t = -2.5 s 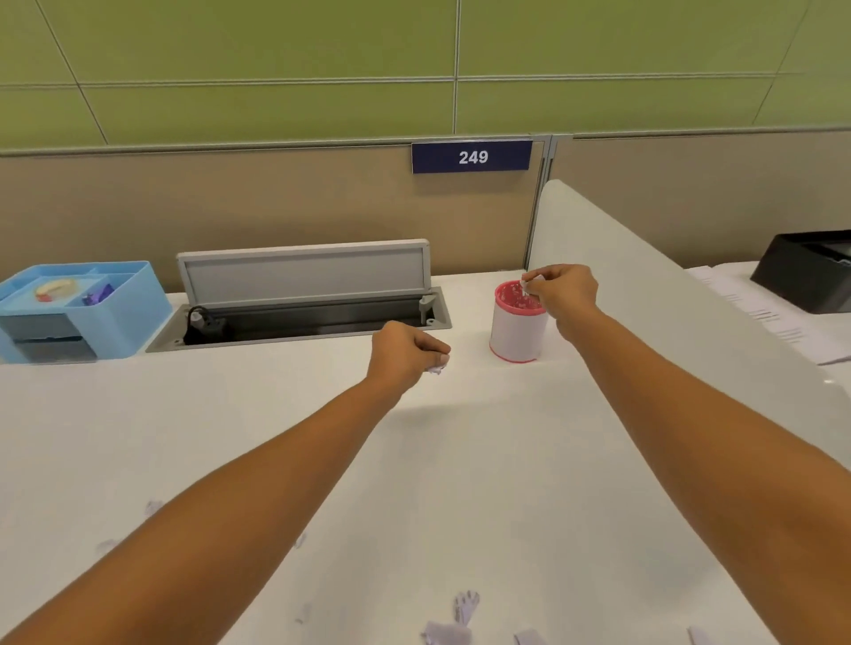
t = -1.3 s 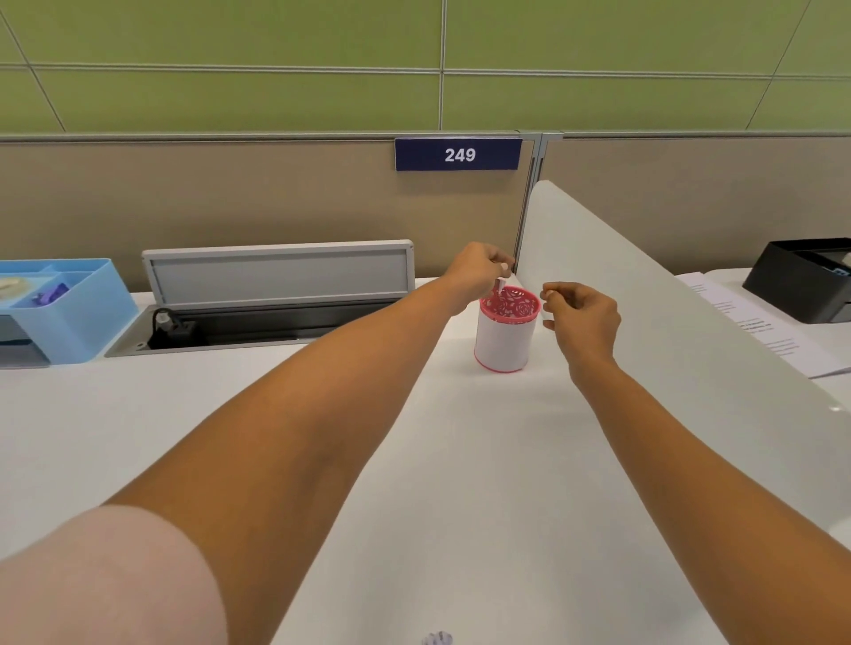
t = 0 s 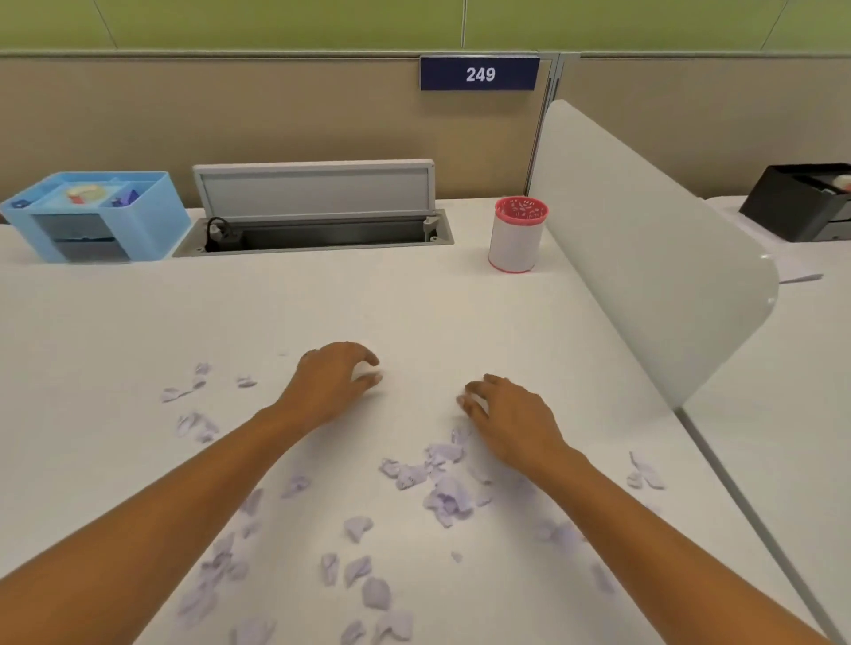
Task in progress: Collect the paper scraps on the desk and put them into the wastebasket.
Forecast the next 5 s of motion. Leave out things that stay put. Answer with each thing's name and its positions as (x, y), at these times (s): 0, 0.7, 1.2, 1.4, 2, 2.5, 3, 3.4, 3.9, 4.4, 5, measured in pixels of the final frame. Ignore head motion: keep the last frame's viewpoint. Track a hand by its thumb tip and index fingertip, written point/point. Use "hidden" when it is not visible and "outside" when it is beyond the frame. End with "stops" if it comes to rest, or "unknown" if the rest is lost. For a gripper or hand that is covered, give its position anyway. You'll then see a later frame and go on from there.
small paper scrap: (296, 485) (308, 471) (313, 461) (321, 448) (414, 305) (469, 239) (516, 193) (524, 193) hidden hidden hidden
small paper scrap: hidden hidden hidden (396, 458) (471, 287) (524, 192) hidden hidden hidden hidden hidden
left hand: (379, 370)/(375, 360) (305, 479)/(326, 449) (296, 491)/(301, 494) (314, 450)/(321, 443) (418, 296)/(417, 289) (472, 234)/(471, 231) (514, 186)/(513, 185) (522, 188)/(524, 179) (527, 184)/(525, 177) (376, 304)/(377, 307) (133, 394)/(128, 373)
right hand: (462, 387)/(465, 388) (398, 486)/(379, 480) (420, 476)/(407, 487) (401, 453)/(390, 452) (471, 292)/(467, 284) (523, 177)/(526, 182) (559, 173)/(551, 172) (563, 187)/(555, 184) (561, 198)/(552, 197) (418, 322)/(407, 316) (222, 391)/(254, 343)

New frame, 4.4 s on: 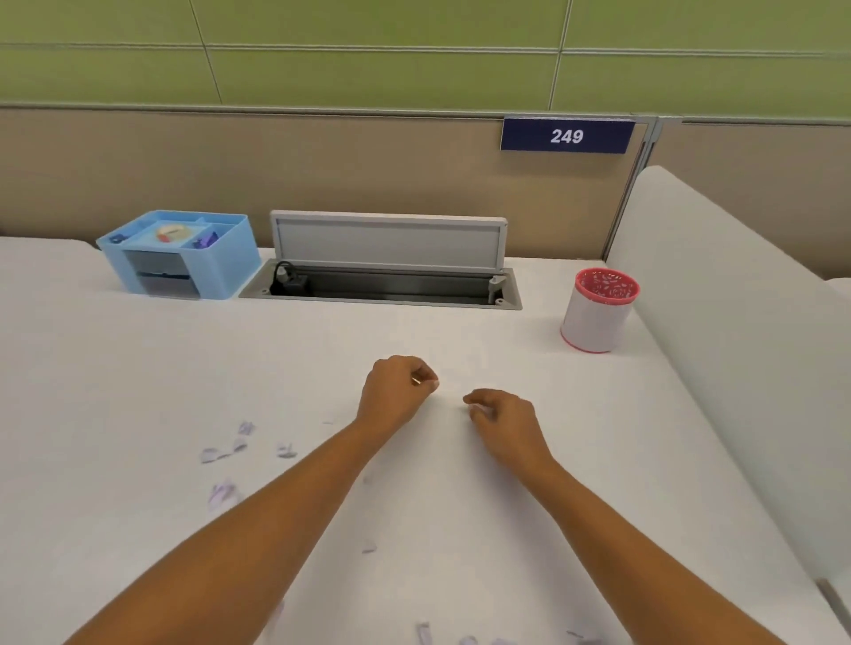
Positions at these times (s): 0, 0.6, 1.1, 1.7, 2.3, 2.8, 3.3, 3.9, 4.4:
pinch of lilac paper scraps: (229, 444) (229, 444) (214, 456) (360, 419) (595, 272) hidden hidden hidden hidden
tiny paper scrap: (368, 548) (368, 548) (368, 548) (368, 548) (368, 548) (368, 548) (368, 548) (398, 541) (421, 535)
left hand: (433, 378)/(434, 380) (173, 449)/(174, 423) (169, 448)/(174, 420) (227, 415)/(233, 402) (356, 383)/(349, 364) (352, 381)/(349, 362) (348, 385)/(350, 364) (330, 417)/(334, 390) (330, 429)/(333, 399)
right hand: (478, 405)/(466, 395) (260, 460)/(300, 405) (231, 460)/(212, 447) (372, 426)/(360, 425) (608, 273)/(598, 264) (605, 277)/(610, 273) (498, 316)/(487, 311) (347, 522)/(335, 475) (438, 530)/(415, 527)

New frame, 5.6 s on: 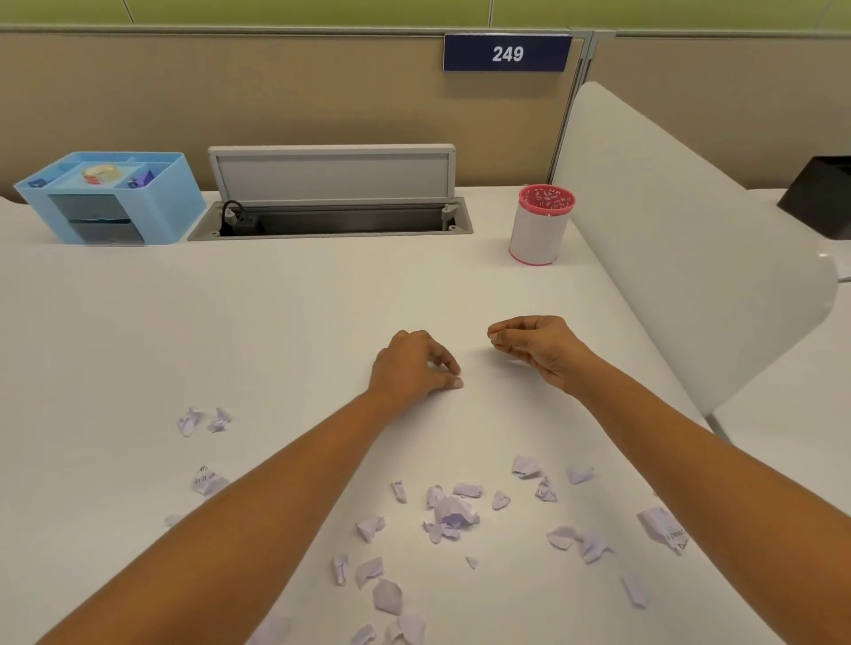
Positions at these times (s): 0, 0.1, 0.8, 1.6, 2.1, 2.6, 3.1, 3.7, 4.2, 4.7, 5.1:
tiny paper scrap: (493, 338) (493, 338) (515, 281) (558, 181) hidden hidden hidden hidden hidden hidden hidden
lilac paper scrap: hidden hidden hidden hidden hidden hidden hidden hidden (194, 518) (205, 491) (212, 480)
lilac paper scrap: hidden hidden hidden hidden hidden hidden hidden hidden (210, 478) (259, 461) (295, 449)
left hand: (464, 381)/(457, 371) (463, 380)/(457, 372) (446, 303)/(440, 309) (531, 187)/(529, 192) (558, 178)/(541, 178) (528, 182)/(527, 185) (297, 311)/(296, 315) (119, 430)/(110, 404) (166, 449)/(186, 430) (178, 517)/(217, 484) (186, 498)/(199, 496)
right hand: (491, 339)/(491, 330) (491, 340)/(491, 331) (513, 285)/(511, 276) (568, 177)/(563, 172) (579, 169)/(575, 165) (558, 200)/(555, 194) (405, 345)/(392, 340) (187, 427)/(189, 388) (229, 460)/(220, 445) (268, 465)/(244, 465) (309, 440)/(291, 445)

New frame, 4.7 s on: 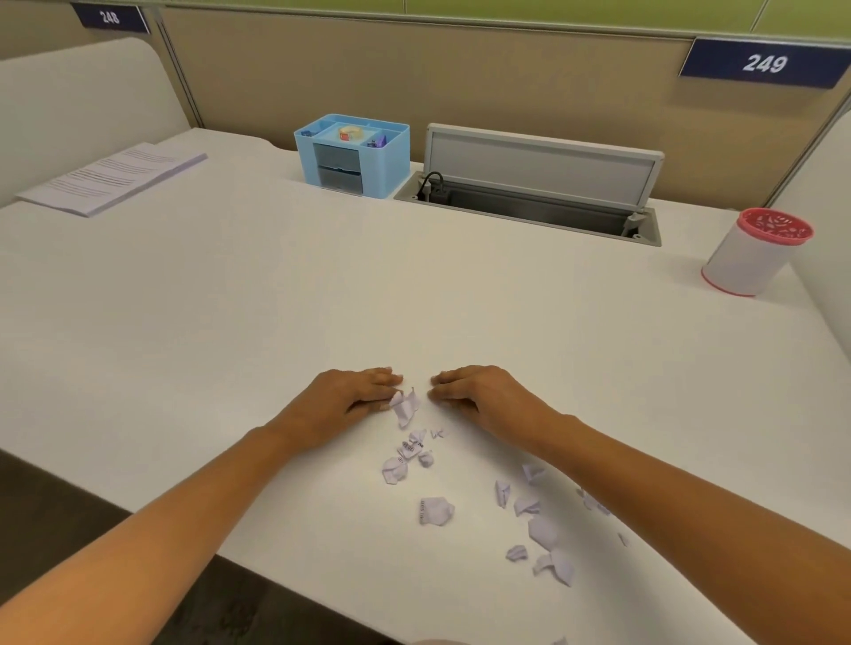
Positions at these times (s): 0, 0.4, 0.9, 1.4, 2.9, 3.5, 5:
lilac paper scrap: (395, 395) (394, 390) (518, 303) (700, 238) hidden hidden hidden
lilac paper scrap: (436, 387) (464, 388) (603, 317) (791, 216) hidden hidden hidden
curled paper scrap: outside outside outside outside outside outside (766, 428)
left hand: (396, 400)/(403, 393) (383, 394)/(390, 396) (510, 305)/(520, 298) (699, 236)/(700, 229) (707, 295)/(708, 294) (666, 403)/(671, 372) (661, 373)/(661, 348)
right hand: (448, 392)/(426, 386) (482, 384)/(462, 384) (591, 316)/(587, 314) (804, 203)/(797, 203) (748, 284)/(730, 292) outside/(839, 485) (768, 415)/(765, 406)

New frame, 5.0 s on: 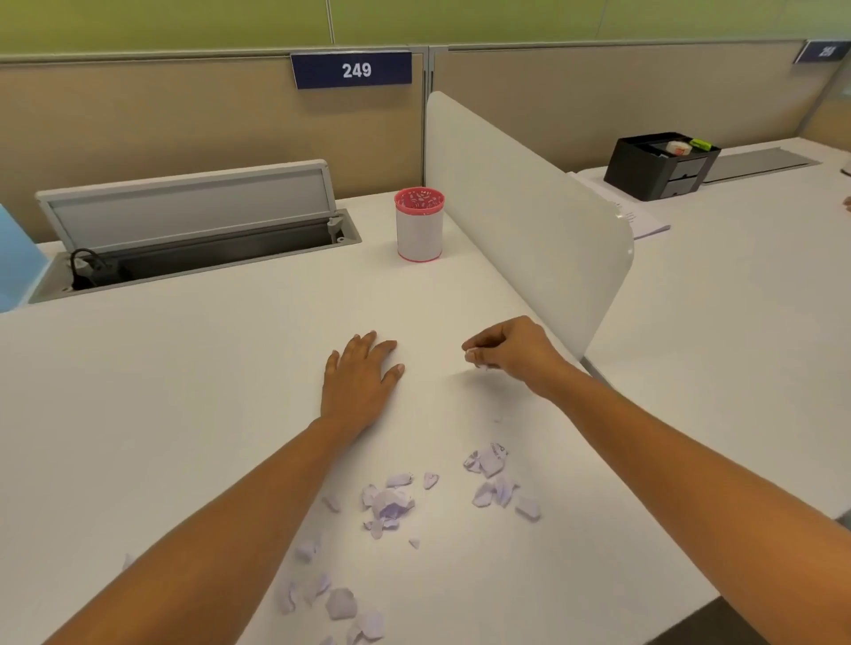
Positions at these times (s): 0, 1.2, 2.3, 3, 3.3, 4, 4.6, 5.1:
pile of lilac paper scraps: (388, 504) (388, 504) (363, 528) (305, 568) (279, 608) (274, 543) (303, 490) (331, 488)
left hand: (396, 360)/(390, 337) (376, 329)/(366, 306) (95, 531)/(107, 498) (156, 569)/(157, 515) (145, 560)/(172, 507) (121, 530)/(180, 480) (74, 561)/(122, 514) (166, 507)/(184, 476)
right hand: (469, 356)/(467, 349) (424, 211)/(418, 208) (384, 465)/(385, 436) (322, 508)/(328, 468) outside/(277, 516) (269, 545)/(280, 471) (246, 557)/(243, 541) (328, 550)/(375, 426)

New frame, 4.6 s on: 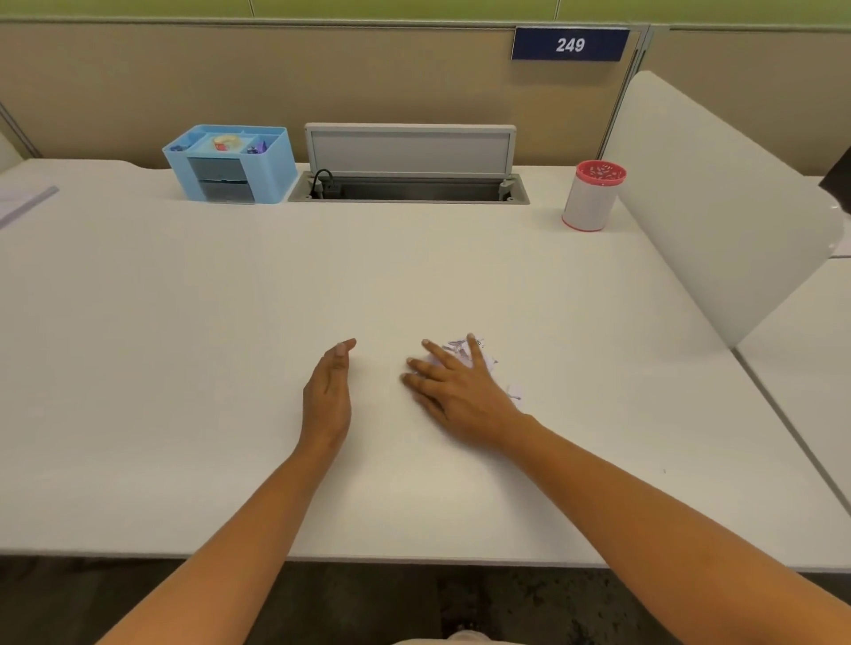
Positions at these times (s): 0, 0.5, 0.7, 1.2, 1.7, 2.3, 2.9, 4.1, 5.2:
pile of lilac paper scraps: (468, 362) (493, 362) (480, 354) (480, 331) (490, 309) (487, 306) (490, 293) (474, 298) (474, 298)
handful of paper scraps: hidden hidden hidden hidden hidden hidden (512, 294) (588, 185) (599, 166)
left hand: (337, 347)/(355, 336) (385, 337)/(391, 327) (356, 329)/(371, 320) (356, 332)/(366, 323) (396, 346)/(386, 331) (469, 325)/(438, 294) (478, 290)/(461, 266) (449, 261)/(435, 248) (446, 262)/(434, 249)
right hand: (419, 392)/(412, 388) (482, 402)/(526, 339) (471, 377)/(500, 325) (402, 436)/(379, 393) (470, 352)/(466, 309) (482, 320)/(515, 284) (504, 300)/(515, 279) (580, 186)/(586, 185) (493, 263)/(494, 258)

